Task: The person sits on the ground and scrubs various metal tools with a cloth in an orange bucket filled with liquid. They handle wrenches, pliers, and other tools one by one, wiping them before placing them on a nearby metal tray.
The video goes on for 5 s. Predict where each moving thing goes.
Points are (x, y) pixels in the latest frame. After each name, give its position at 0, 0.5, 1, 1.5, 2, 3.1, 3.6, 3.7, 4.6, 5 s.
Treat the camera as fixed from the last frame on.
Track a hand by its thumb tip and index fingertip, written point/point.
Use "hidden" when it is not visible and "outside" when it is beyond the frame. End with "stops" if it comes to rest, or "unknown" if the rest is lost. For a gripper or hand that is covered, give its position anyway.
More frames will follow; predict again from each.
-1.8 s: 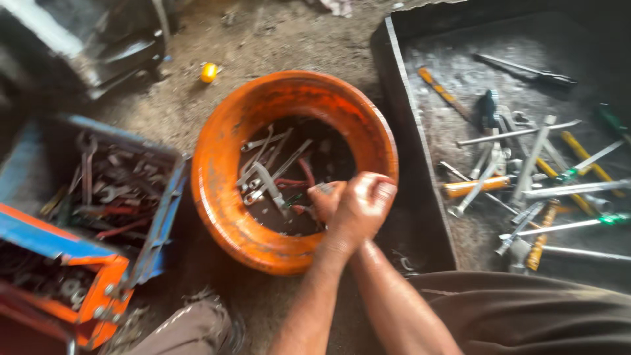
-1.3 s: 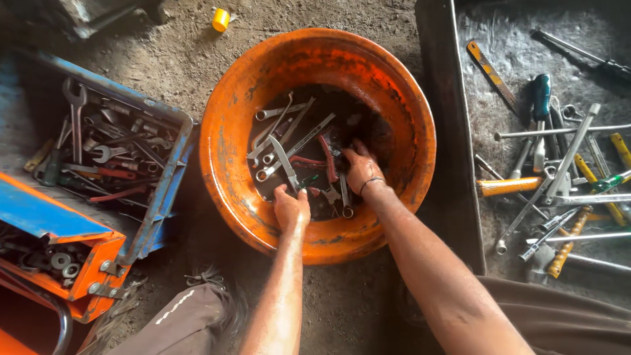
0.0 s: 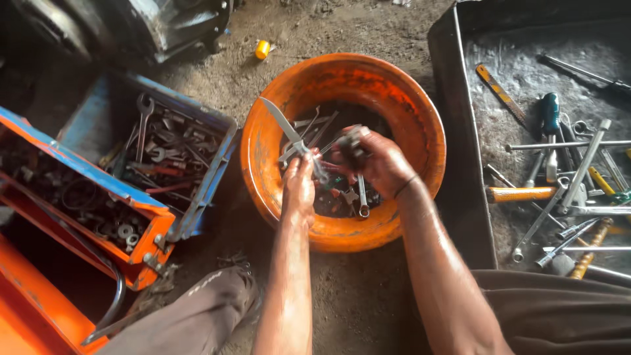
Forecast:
dark wet scrubbing cloth: (350, 144) (340, 160) (345, 179) (352, 180) (351, 187) (354, 165) (334, 172) (338, 171) (360, 177) (335, 175)
silver knife: (294, 138) (304, 151) (286, 143) (546, 137) (525, 136) stops
red-handled pliers: (334, 174) (334, 174) (334, 174) (334, 174) (336, 174) (312, 182) (311, 179) (315, 174) (309, 184) (334, 178)
left hand: (307, 156)/(317, 152) (303, 145)/(309, 144) (280, 136)/(283, 137) (446, 157)/(434, 137) (351, 197)/(339, 199) (316, 186)/(315, 182) (331, 200)/(314, 197) (334, 197)/(315, 194) (318, 198)/(322, 191) (344, 208)/(334, 192)
right hand: (363, 136)/(348, 133) (326, 158)/(329, 158) (335, 185)/(336, 174) (339, 178)/(342, 184) (348, 195)/(353, 183) (370, 165)/(367, 162) (324, 180)/(331, 161) (327, 181)/(335, 160) (364, 176)/(366, 162) (341, 181)/(350, 160)

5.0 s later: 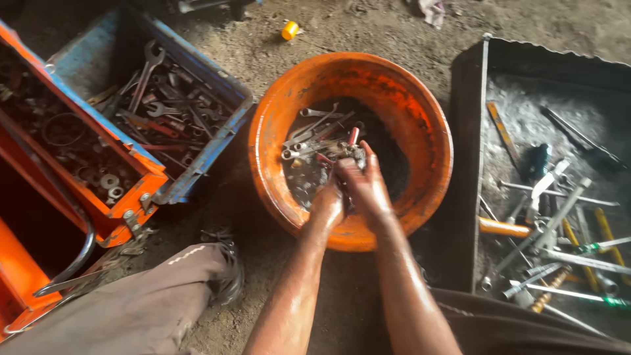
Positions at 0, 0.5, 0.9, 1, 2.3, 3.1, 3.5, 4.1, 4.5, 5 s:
dark wet scrubbing cloth: (350, 155) (376, 136) (361, 174) (375, 166) (387, 156) (353, 169) (382, 153) (353, 162) (360, 184) hidden
red-handled pliers: (345, 158) (359, 179) (338, 156) (332, 151) (321, 146) (319, 157) (324, 163) (332, 132) (353, 139) (376, 147)
left hand: (347, 189)/(340, 171) (355, 196)/(354, 187) (340, 165)/(347, 157) (332, 156)/(340, 148) (307, 144)/(326, 151) (336, 144)/(340, 151) (342, 154)/(341, 154) (346, 149)/(347, 136) (315, 156)/(316, 149) (323, 192)/(322, 186)
right hand: (356, 162)/(367, 143) (380, 122)/(376, 131) (364, 172)/(371, 164) (366, 169)/(368, 165) (380, 159)/(388, 165) (349, 169)/(349, 148) (381, 149)/(380, 153) (343, 163)/(346, 151) (368, 152)/(356, 152) (395, 154)/(385, 154)

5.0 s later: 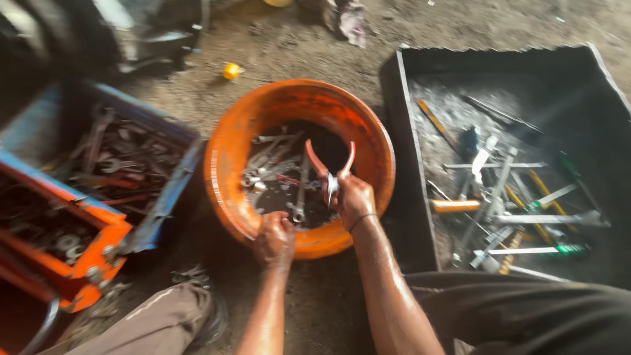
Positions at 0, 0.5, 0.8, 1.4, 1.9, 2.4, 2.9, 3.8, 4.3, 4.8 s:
dark wet scrubbing cloth: hidden hidden hidden (312, 196) (343, 165) (325, 190) (308, 209) (330, 183) (341, 161) (348, 174)
red-handled pliers: (331, 174) (463, 175) stops
long silver ring wrench: (303, 182) (303, 182) (301, 179) (303, 175) (319, 184) (257, 178) (269, 200) (292, 218) (316, 204) (341, 179)
left hand: (287, 220)/(286, 215) (293, 225)/(287, 219) (304, 222)/(292, 222) (296, 206)/(301, 215) (296, 221)/(294, 230) (211, 164)/(213, 162) (272, 177)/(263, 150) (302, 185)/(306, 188) (317, 206)/(319, 218) (324, 205)/(324, 215)
right hand: (345, 175)/(337, 177) (381, 169)/(383, 160) (318, 210)/(314, 194) (310, 198)/(309, 194) (343, 150)/(338, 151) (320, 196)/(310, 195) (309, 210)/(308, 198) (338, 158)/(328, 161) (337, 148)/(335, 158) (341, 165)/(337, 170)

